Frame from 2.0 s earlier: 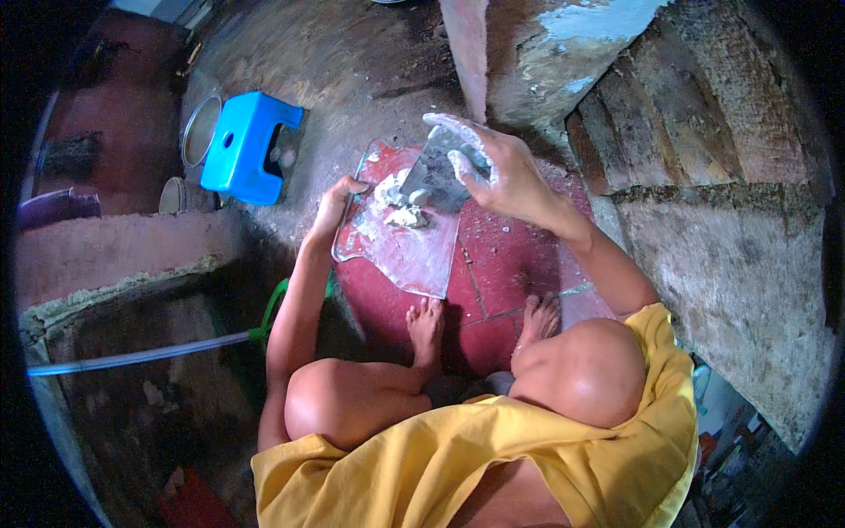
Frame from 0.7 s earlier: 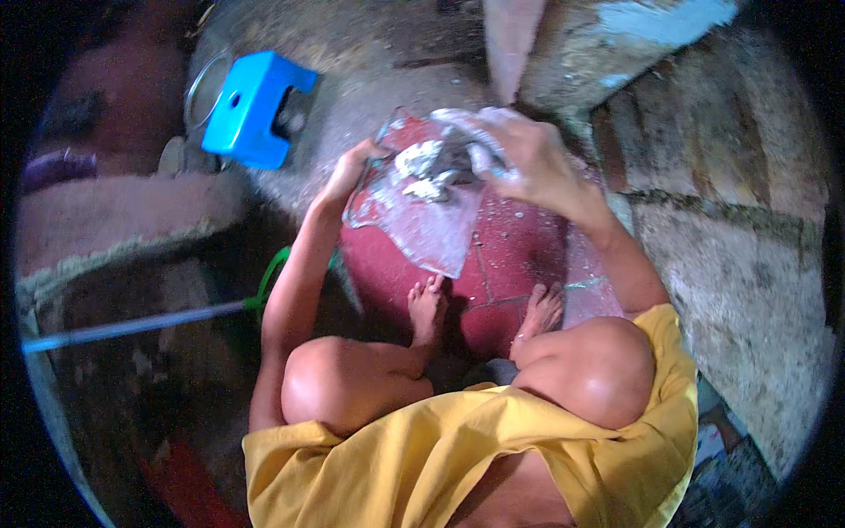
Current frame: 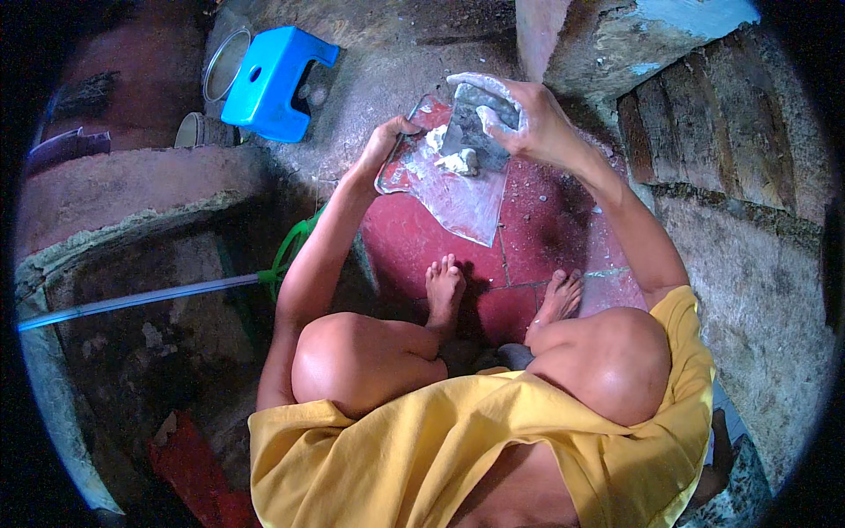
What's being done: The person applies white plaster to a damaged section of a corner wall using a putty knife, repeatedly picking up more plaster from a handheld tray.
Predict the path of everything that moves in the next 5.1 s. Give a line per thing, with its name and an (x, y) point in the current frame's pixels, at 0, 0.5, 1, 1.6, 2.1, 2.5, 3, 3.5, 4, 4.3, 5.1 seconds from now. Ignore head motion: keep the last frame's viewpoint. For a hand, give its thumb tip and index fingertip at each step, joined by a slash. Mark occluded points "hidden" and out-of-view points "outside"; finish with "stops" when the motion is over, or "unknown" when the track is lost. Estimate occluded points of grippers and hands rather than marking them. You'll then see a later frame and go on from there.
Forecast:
red and white plaster tray: (446, 172) (441, 139) (439, 129) (397, 132) (403, 157) stops
flat metal putty knife: (478, 127) (512, 123) (514, 125) (552, 138) (606, 106) (588, 95) (580, 65) (555, 63) (593, 97) (599, 84) (572, 50)
lump of white plaster: (448, 148) (438, 119) (439, 114) (387, 118) (396, 142) stops
left hand: (415, 126)/(427, 132) (393, 129)/(411, 134) (393, 126)/(416, 133) (349, 138)/(361, 134) (358, 150)/(373, 146) (349, 153)/(371, 154) (362, 161)/(378, 152) (358, 157)/(372, 156) (365, 150)/(379, 147) stops
right hand: (490, 120)/(465, 83) (522, 113)/(518, 73) (521, 117)/(522, 82) (586, 150)/(574, 129) (595, 116)/(604, 106) (570, 106)/(575, 98) (545, 56)/(575, 56) (516, 61)/(566, 47) (581, 115)/(593, 100) (583, 97)/(597, 86) (534, 56)/(586, 43)

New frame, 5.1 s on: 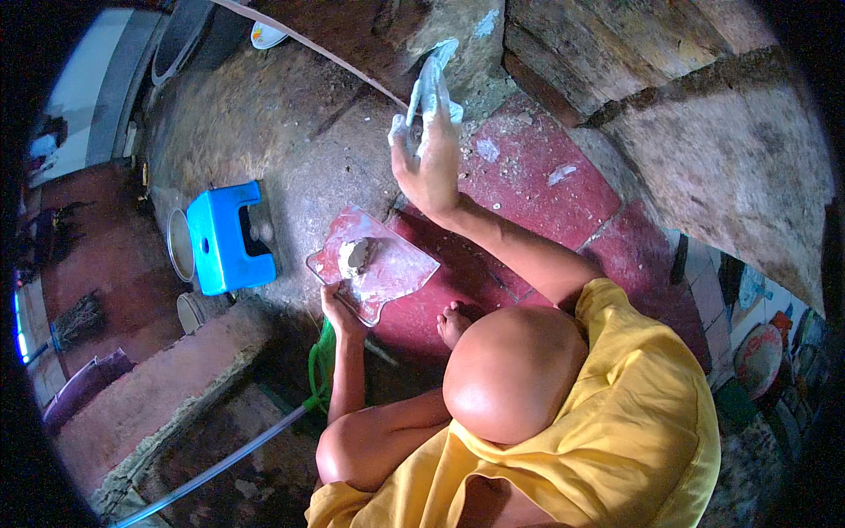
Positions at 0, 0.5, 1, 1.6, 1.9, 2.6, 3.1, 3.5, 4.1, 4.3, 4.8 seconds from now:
red and white plaster tray: (368, 264) (368, 263) (370, 260) (370, 262) (368, 262) (369, 261) (367, 261) (372, 259) (377, 262) (381, 266) (358, 251)
flat metal putty knife: (426, 92) (410, 123) (495, 73) (446, 86) (421, 107) (467, 75) (437, 118) (436, 108) (445, 190) (422, 217) (461, 201)
lump of white plaster: (355, 256) (355, 255) (356, 253) (357, 253) (355, 254) (355, 252) (354, 252) (358, 250) (358, 243) (357, 248) (330, 234)
left hand: (333, 283)/(345, 270) (333, 282)/(343, 269) (330, 277)/(341, 268) (332, 281)/(343, 267) (329, 279)/(345, 270) (329, 280)/(341, 267) (325, 280)/(338, 268) (331, 279)/(345, 267) (329, 285)/(346, 263) (333, 287)/(352, 255) (310, 278)/(322, 255)
right hand: (400, 124)/(434, 76) (396, 153)/(421, 91) (490, 115)/(494, 88) (431, 132)/(444, 85) (411, 151)/(416, 110) (454, 125)/(467, 87) (446, 151)/(445, 126) (434, 151)/(433, 126) (489, 201)/(476, 191) (465, 238)/(438, 225) (519, 243)/(472, 209)

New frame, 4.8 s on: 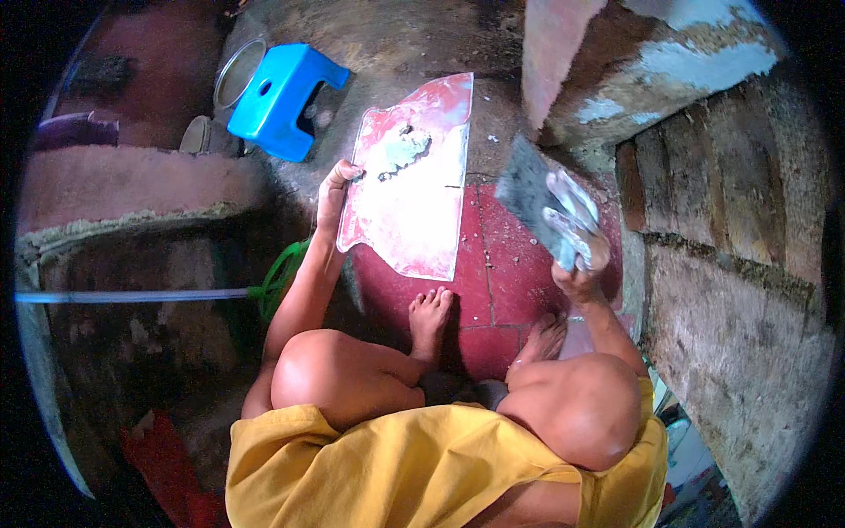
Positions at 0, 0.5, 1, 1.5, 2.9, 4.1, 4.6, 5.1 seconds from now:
red and white plaster tray: (412, 181) (414, 198) (442, 234) (441, 224) (411, 214) (410, 218) (417, 216) (441, 216)
flat metal putty knife: (543, 198) (546, 213) (561, 196) (520, 224) (607, 165) (564, 133) (562, 175) (510, 208)
lump of white plaster: (401, 150) (409, 177) (449, 214) (451, 204) (407, 197) (406, 203) (413, 201) (441, 187)
left hand: (355, 171)/(380, 161) (361, 177)/(372, 175) (413, 193)/(433, 201) (417, 190)/(432, 195) (372, 204)/(387, 193) (371, 206)/(386, 199) (375, 206)/(384, 203) (400, 190)/(425, 192)
right hand: (567, 260)/(542, 212) (570, 227)/(584, 201) (576, 195)/(578, 170) (534, 221)/(530, 194) (593, 184)/(602, 175) (519, 134)/(568, 130) (546, 196)/(566, 184) (537, 244)/(545, 230)

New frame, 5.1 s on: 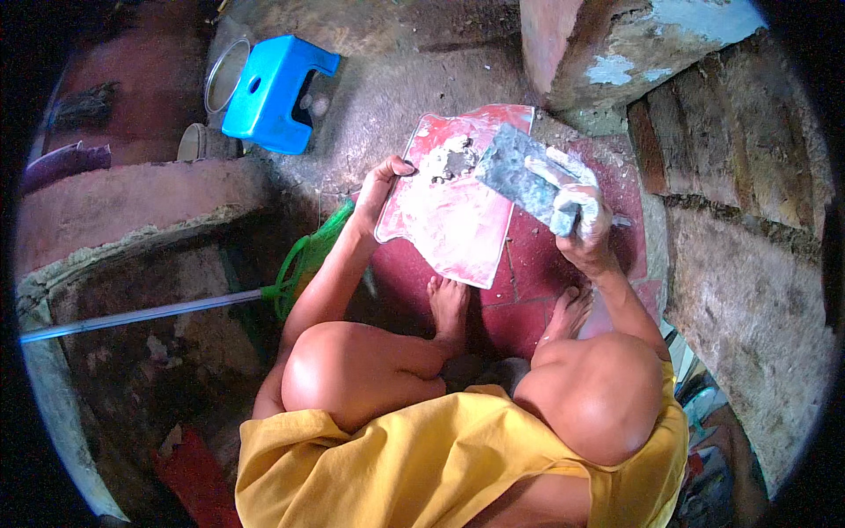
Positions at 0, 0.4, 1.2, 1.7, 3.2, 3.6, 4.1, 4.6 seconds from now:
red and white plaster tray: (453, 191) (436, 175) (446, 207) (432, 201) (403, 196) (394, 199) stops
flat metal putty knife: (527, 177) (567, 202) (591, 144) (581, 186) (600, 134) (600, 121) (577, 95) (567, 114)
lump of white plaster: (449, 160) (426, 146) (443, 184) (431, 175) (397, 178) (389, 182) stops
left hand: (405, 168)/(432, 167) (384, 162)/(408, 157) (401, 171)/(419, 174) (386, 169)/(405, 170) (361, 189)/(376, 180) (351, 193)/(362, 188) (355, 194)/(371, 184) (356, 195)/(372, 187)
right hand: (559, 214)/(567, 199) (587, 220)/(594, 206) (609, 167)/(610, 142) (602, 205)/(599, 183) (590, 153)/(589, 150) (584, 135)/(591, 125) (549, 89)/(590, 91) (537, 122)/(578, 112)

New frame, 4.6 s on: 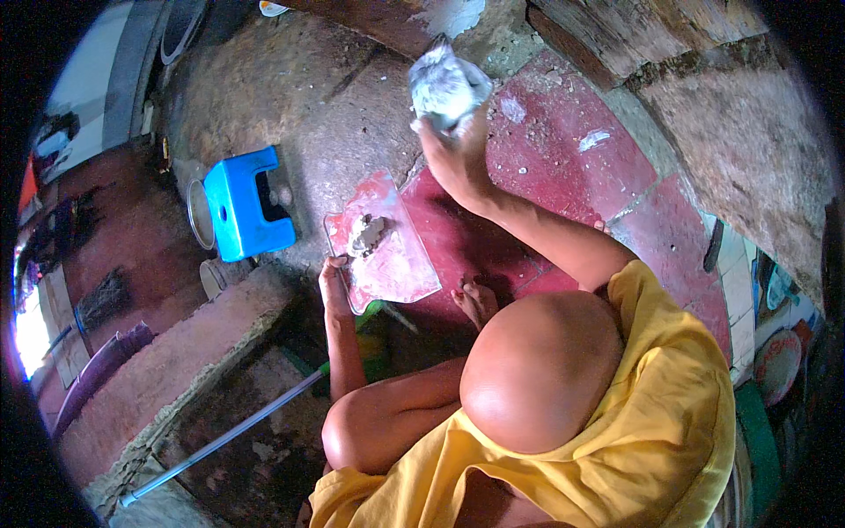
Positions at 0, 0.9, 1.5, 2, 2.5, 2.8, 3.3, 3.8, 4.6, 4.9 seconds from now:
red and white plaster tray: (379, 246) (383, 249) (385, 248) (382, 233) (393, 234) (410, 234) (415, 225) (376, 225) (434, 251) (450, 255)
flat metal putty knife: (445, 86) (477, 52) (420, 80) (454, 176) (477, 186) (499, 124) (481, 121) (484, 193) (444, 146) (423, 185)
lump of white plaster: (367, 235) (371, 238) (373, 236) (368, 219) (380, 217) (402, 221) (401, 205) (350, 207) (431, 232) (440, 237)
left hand: (341, 262)/(351, 247) (344, 262)/(353, 248) (346, 261)/(355, 248) (339, 251)/(347, 244) (340, 244)/(359, 231) (344, 217)/(370, 209) (351, 205)/(378, 196) (321, 225)/(341, 209) (374, 211)/(403, 210) (388, 202)/(408, 191)
right hand: (424, 115)/(453, 75) (440, 78)/(473, 44) (398, 114)/(424, 69) (493, 187)/(466, 174) (516, 202)/(496, 180) (522, 113)/(509, 79) (519, 131)/(511, 100) (515, 197)/(517, 186) (461, 134)/(439, 107) (435, 171)/(412, 145)

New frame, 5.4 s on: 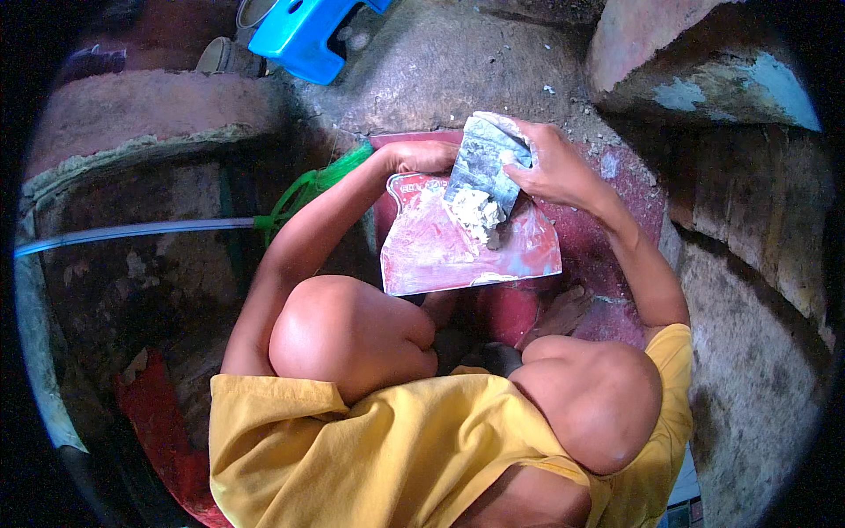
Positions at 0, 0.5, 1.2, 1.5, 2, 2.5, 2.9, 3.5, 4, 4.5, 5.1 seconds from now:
red and white plaster tray: (466, 230) (469, 225) (474, 182) (474, 176) (477, 161) (476, 160) (479, 161) (469, 144) (461, 184) (475, 164) (478, 165)
flat metal putty knife: (487, 166) (505, 152) (554, 138) (549, 152) (484, 188) (581, 133) (563, 167) (629, 167) (594, 171) (553, 188) (562, 170)
lump of white plaster: (477, 215) (492, 204) (516, 160) (511, 157) (478, 164) (486, 152) (484, 141) (467, 138) (469, 181) (483, 151) (486, 154)
left hand: (480, 162)/(496, 167) (483, 153)/(504, 156) (451, 117)/(470, 133) (449, 115)/(471, 132) (432, 108)/(458, 122) (425, 97)/(456, 112) (430, 94)/(472, 104) (413, 83)/(438, 94) (447, 116)/(457, 129) (444, 105)/(466, 120) (447, 106)/(463, 118)
right hand: (507, 164)/(495, 123) (531, 161)/(524, 112) (585, 156)/(596, 113) (580, 181)/(584, 149) (524, 224)/(498, 208) (603, 169)/(616, 150) (591, 202)/(598, 189) (636, 200)/(654, 185) (620, 177)/(619, 139) (576, 193)/(580, 155) (585, 180)/(594, 157)

